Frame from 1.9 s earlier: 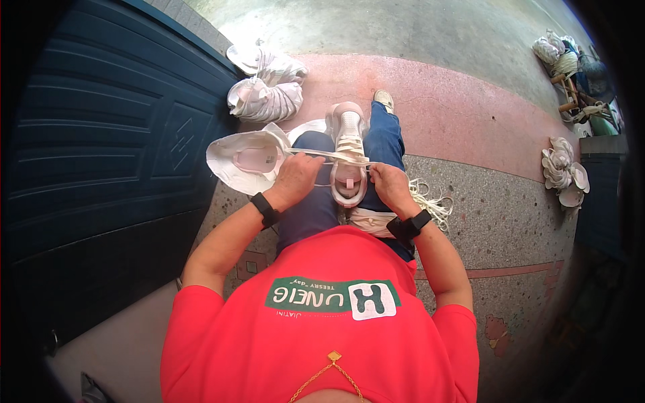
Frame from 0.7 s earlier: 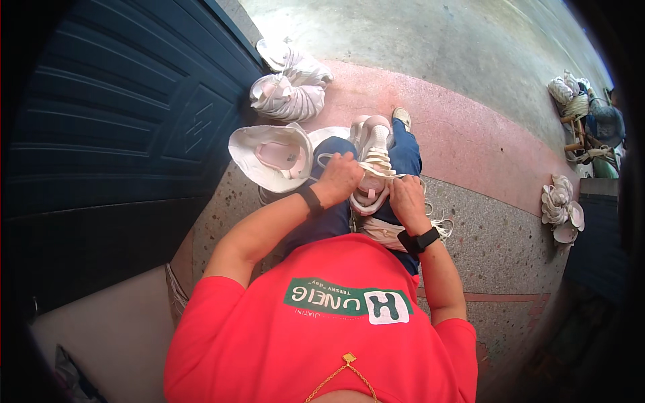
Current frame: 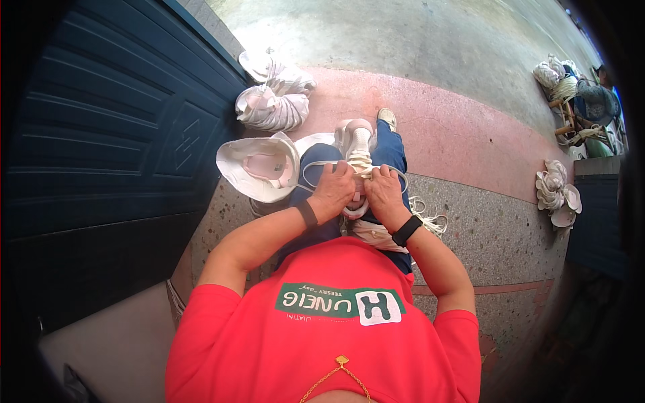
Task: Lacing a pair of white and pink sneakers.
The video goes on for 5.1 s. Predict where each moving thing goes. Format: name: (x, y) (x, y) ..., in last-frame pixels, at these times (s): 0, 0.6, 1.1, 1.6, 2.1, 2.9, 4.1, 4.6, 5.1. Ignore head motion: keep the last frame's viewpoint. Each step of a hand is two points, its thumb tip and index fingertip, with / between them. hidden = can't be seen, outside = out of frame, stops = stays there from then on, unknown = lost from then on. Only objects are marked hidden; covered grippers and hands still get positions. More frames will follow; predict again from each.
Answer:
white and pink sneaker upper: (357, 164) (355, 169) (351, 166) (341, 160) (341, 160) (341, 160) hidden hidden hidden
white and pink sneaker upper: (259, 166) (259, 166) (263, 174) (242, 166) (295, 168) (360, 184) (347, 169) (351, 164) (352, 165)
white shoelace: (359, 165) (354, 167) (349, 166) (343, 168) (343, 168) (343, 168) hidden hidden hidden
left hand: (351, 187)/(349, 184) (317, 133)/(312, 127) (234, 164)/(228, 159) (259, 152)/(254, 151) (279, 177)/(283, 177) (303, 182)/(299, 170) (333, 210)/(340, 196) (346, 209)/(353, 199) (337, 180)/(328, 177)
right hand: (369, 188)/(368, 186) (393, 149)/(397, 139) (359, 184)/(356, 179) (266, 200)/(265, 182) (288, 193)/(290, 195) (384, 174)/(365, 170) (366, 187)/(357, 189) (376, 185)/(369, 186) (364, 186)/(371, 178)

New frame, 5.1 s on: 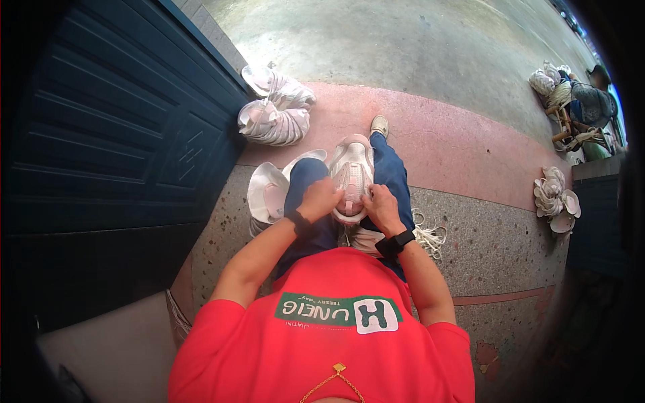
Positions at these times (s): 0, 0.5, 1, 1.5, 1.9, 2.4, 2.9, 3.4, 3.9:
white shoelace: hidden hidden hidden hidden hidden (384, 237) (395, 212) (386, 197) (361, 174)
left hand: (338, 192)/(329, 190) (346, 207)/(345, 199) (354, 207)/(355, 204) (365, 236)/(363, 235) (361, 237)/(357, 235) (364, 245)/(365, 236) (370, 217)/(370, 222) (344, 188)/(343, 193) (348, 174)/(347, 167)
right hand: (364, 198)/(371, 191) (372, 205)/(373, 195) (390, 235)/(389, 230) (388, 234)/(385, 232) (396, 211)/(393, 205) (402, 247)/(399, 243) (423, 219)/(423, 216) (435, 200)/(435, 194) (369, 177)/(366, 182)

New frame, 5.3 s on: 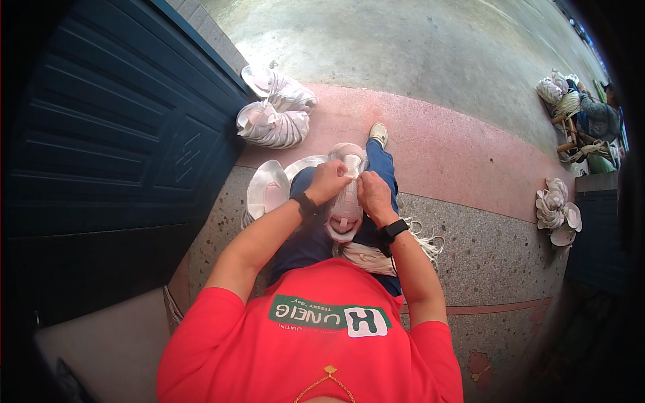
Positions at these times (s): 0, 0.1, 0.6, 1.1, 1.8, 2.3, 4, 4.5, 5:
left hand: (351, 179)/(345, 171) (350, 181)/(344, 171) (347, 180)/(355, 167) (146, 139)/(148, 135) (296, 156)/(299, 148) (332, 189)/(331, 190) (335, 188)/(334, 185) stops
right hand: (359, 180)/(361, 181) (358, 181)/(359, 180) (354, 179)/(355, 175) (466, 221)/(462, 216) (422, 199)/(420, 195) (364, 188)/(366, 190) (360, 190)/(361, 188) (355, 192)/(352, 187) (344, 188)/(349, 189)

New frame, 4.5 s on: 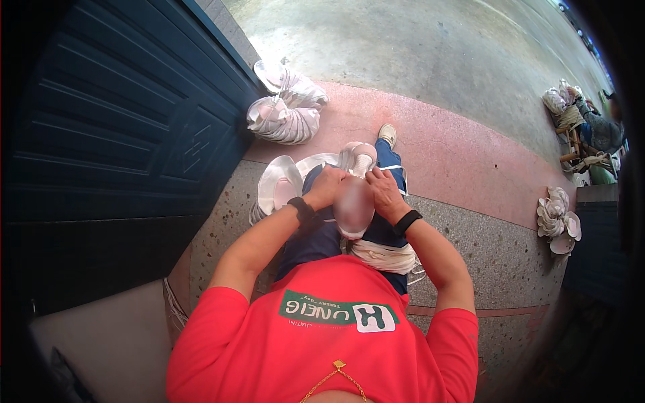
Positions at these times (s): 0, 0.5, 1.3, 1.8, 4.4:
white shoelace: (360, 176) (356, 176) (374, 177) (372, 171) hidden
left hand: (351, 182)/(351, 180) (347, 181)/(347, 179) (376, 190)/(376, 187) (367, 184)/(365, 182) (352, 175)/(359, 161)
right hand: (366, 188)/(364, 183) (355, 184)/(360, 186) (379, 181)/(373, 182) (369, 179)/(362, 173) unknown

